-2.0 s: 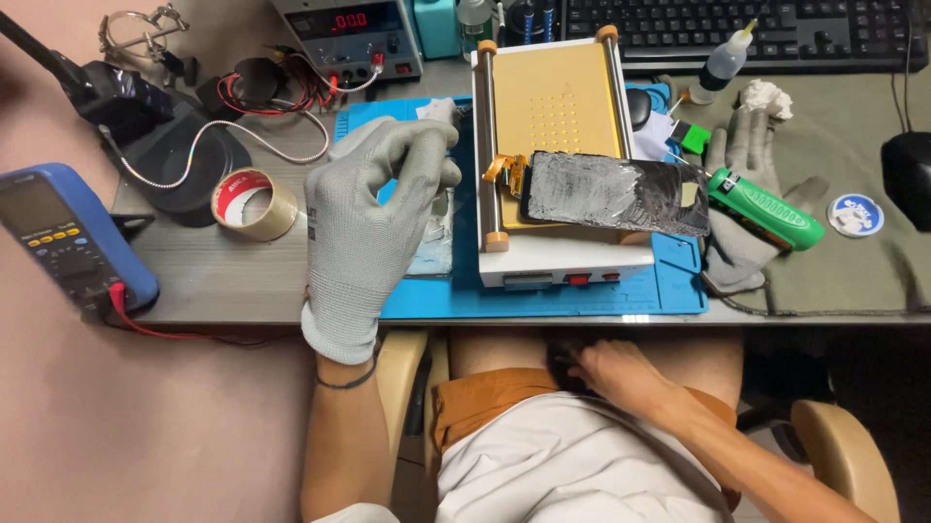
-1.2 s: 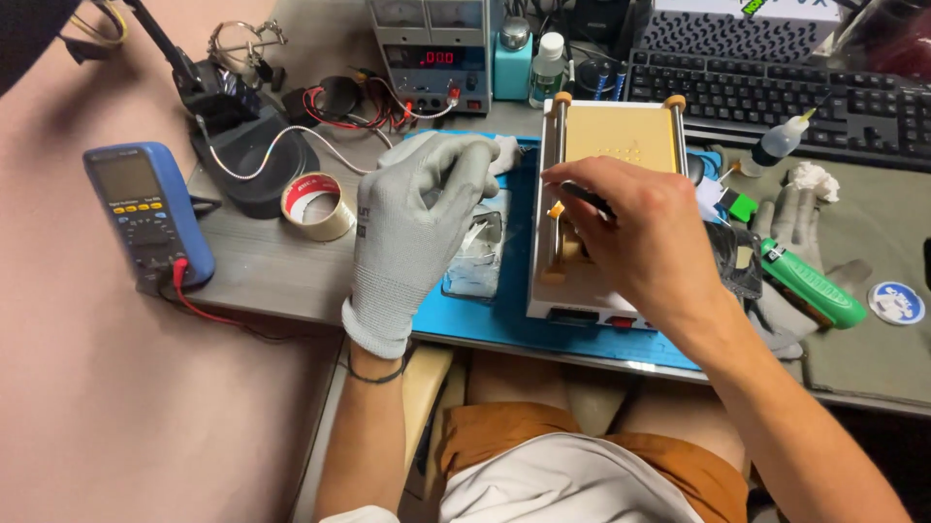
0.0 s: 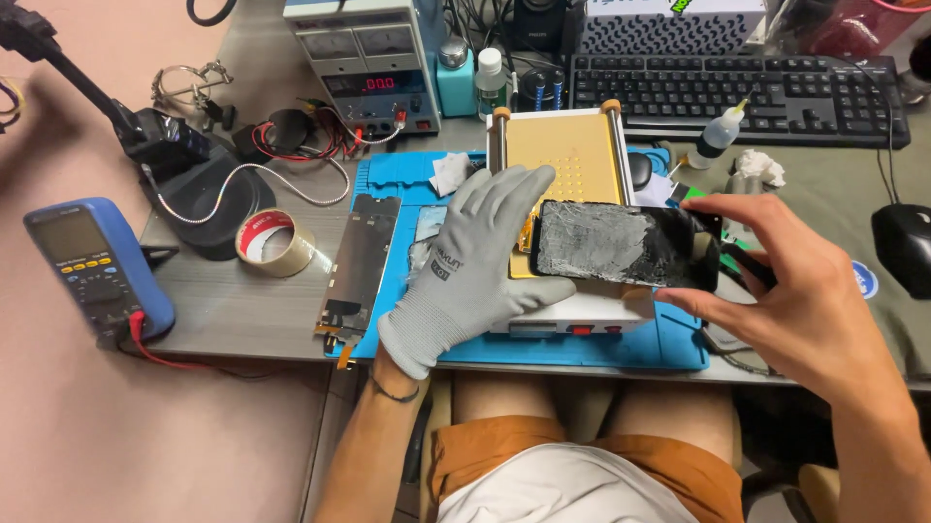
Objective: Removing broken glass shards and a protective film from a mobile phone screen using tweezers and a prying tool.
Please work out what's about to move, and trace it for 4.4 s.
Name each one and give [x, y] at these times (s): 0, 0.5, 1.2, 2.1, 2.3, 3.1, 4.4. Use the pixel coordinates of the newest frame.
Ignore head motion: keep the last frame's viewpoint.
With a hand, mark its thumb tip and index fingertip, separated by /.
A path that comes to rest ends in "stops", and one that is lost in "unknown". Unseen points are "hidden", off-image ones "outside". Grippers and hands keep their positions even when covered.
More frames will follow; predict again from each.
cracked phone screen with orange flex cable: [626, 244] [623, 240] [618, 241] [612, 248] [613, 249] [615, 256] [613, 264]
black tweezers: [746, 261] [758, 269] [746, 274] [731, 240] [732, 239] [731, 244] [729, 250]
left hand: [573, 288]/[549, 172] [554, 288]/[541, 175] [543, 300]/[544, 193] [531, 247]/[544, 247] [532, 252]/[548, 252] [532, 259]/[548, 261] [506, 246]/[535, 277]
right hand: [669, 299]/[691, 210] [662, 291]/[707, 207] [657, 285]/[697, 210] [674, 264]/[680, 220] [675, 263]/[683, 220] [666, 276]/[682, 221] [661, 294]/[682, 217]

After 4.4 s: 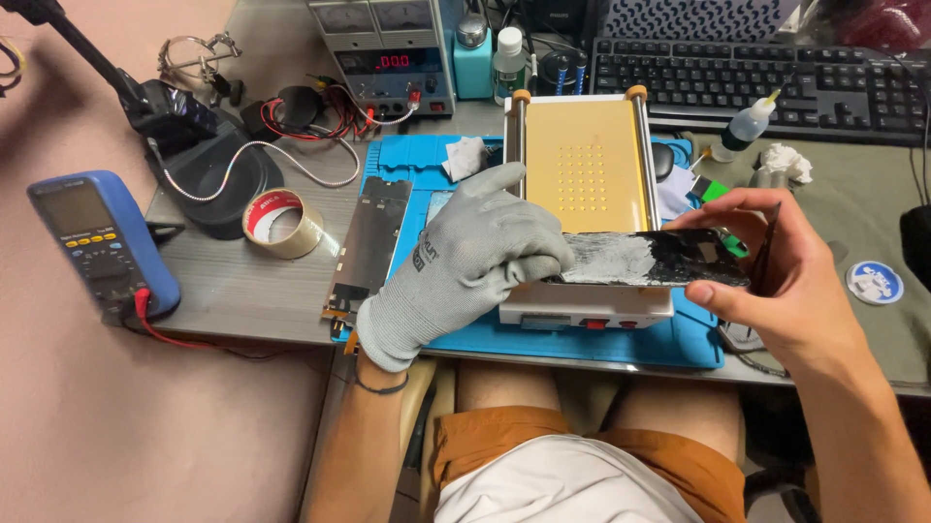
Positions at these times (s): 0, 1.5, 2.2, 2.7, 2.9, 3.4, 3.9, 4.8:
cracked phone screen with orange flex cable: [643, 259] [629, 274] [632, 275] [634, 271] [642, 269] [624, 250] [625, 242] [617, 245]
black tweezers: [765, 247] [760, 252] [765, 254] [773, 261] [803, 250] [769, 256] [762, 259] [749, 258]
left hand: [532, 235]/[563, 269] [468, 176]/[467, 193] [440, 199]/[453, 207] [531, 269]/[535, 193] [573, 350]/[574, 195] [580, 307]/[571, 168] [562, 287]/[572, 175] [553, 289]/[566, 177]
right hand: [688, 291]/[715, 211] [680, 302]/[712, 219] [683, 303]/[716, 221] [686, 311]/[726, 221] [693, 318]/[743, 224] [667, 307]/[719, 220] [664, 296]/[714, 214] [655, 299]/[694, 212]

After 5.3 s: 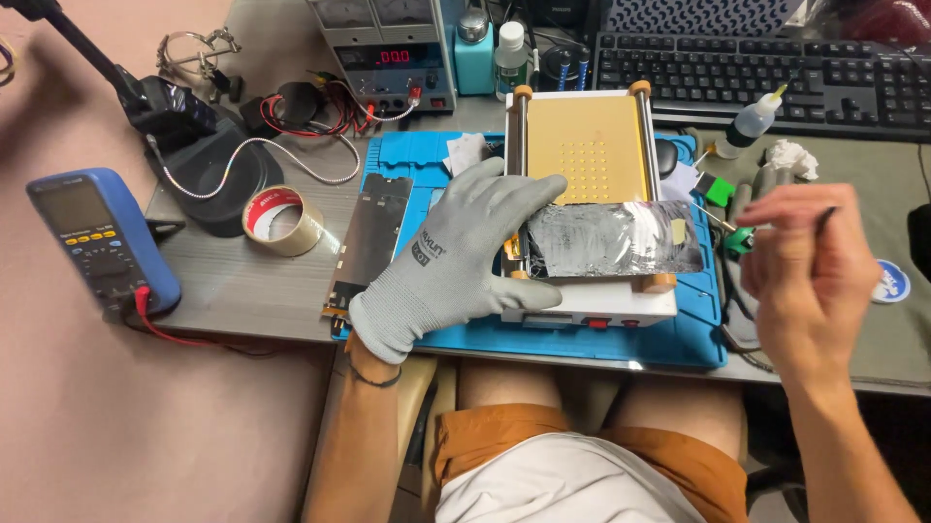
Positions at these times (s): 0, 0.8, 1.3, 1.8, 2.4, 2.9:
black tweezers: [822, 222] [715, 271] [689, 262] [687, 263] [681, 265] [677, 264]
left hand: [561, 298]/[561, 187] [547, 273]/[575, 215] [543, 277]/[570, 198] stops
right hand: [784, 216]/[750, 219] [711, 283]/[741, 267] [708, 280]/[713, 270] [705, 276]/[710, 266] [710, 277]/[704, 271] [706, 276]/[698, 270]

